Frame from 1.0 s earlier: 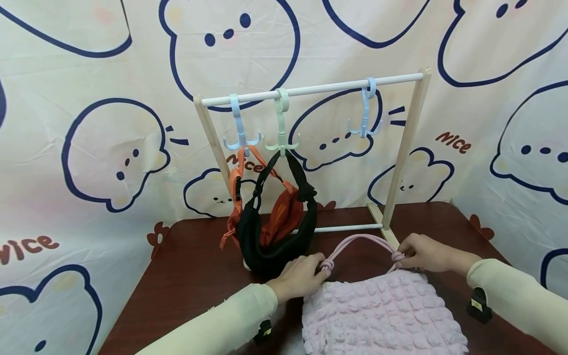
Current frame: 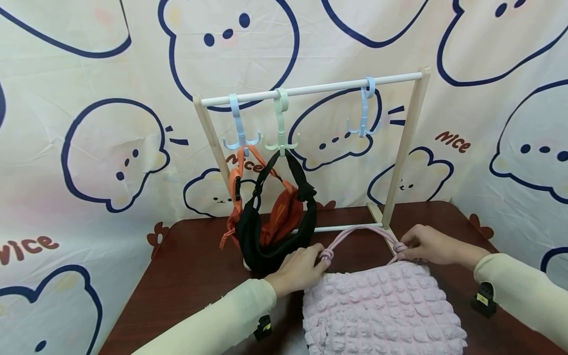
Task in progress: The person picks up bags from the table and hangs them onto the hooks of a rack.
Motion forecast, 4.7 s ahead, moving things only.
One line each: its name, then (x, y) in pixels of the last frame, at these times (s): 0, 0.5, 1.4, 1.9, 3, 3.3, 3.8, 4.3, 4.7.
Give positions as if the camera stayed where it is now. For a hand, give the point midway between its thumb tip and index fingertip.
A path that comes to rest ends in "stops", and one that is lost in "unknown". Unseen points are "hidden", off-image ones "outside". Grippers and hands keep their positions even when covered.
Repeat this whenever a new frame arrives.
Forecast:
pink puffy handbag: (379, 306) (378, 301) (377, 293) (374, 287) (369, 269) (366, 265) (364, 261) (363, 254) (362, 247)
left hand: (322, 259) (321, 256) (320, 248) (318, 241) (317, 226) (316, 224) (315, 221) (315, 217) (315, 213)
right hand: (391, 256) (390, 251) (391, 240) (392, 234) (393, 219) (392, 217) (392, 214) (391, 207) (392, 202)

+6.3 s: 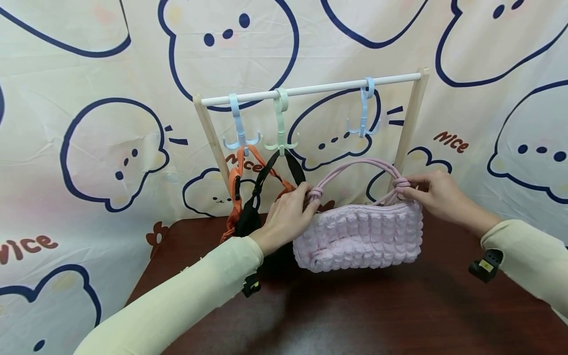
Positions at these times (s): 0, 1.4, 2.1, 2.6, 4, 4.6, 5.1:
pink puffy handbag: (359, 233) (359, 221) (360, 214) (360, 210) (360, 204) (358, 206) (357, 208)
left hand: (312, 198) (309, 182) (310, 174) (311, 168) (315, 156) stops
right hand: (392, 189) (395, 172) (395, 166) (396, 159) (395, 153) (392, 157) (392, 160)

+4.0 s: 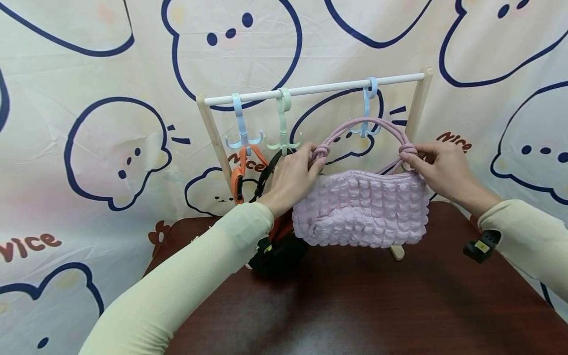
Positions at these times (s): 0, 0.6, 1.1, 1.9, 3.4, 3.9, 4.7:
pink puffy handbag: (362, 204) (361, 206) (359, 209) (357, 211) (357, 216) (358, 218) (360, 220)
left hand: (317, 156) (318, 156) (319, 158) (320, 160) (320, 165) (321, 170) (324, 178)
right hand: (398, 153) (395, 157) (395, 160) (393, 164) (391, 170) (390, 173) (385, 176)

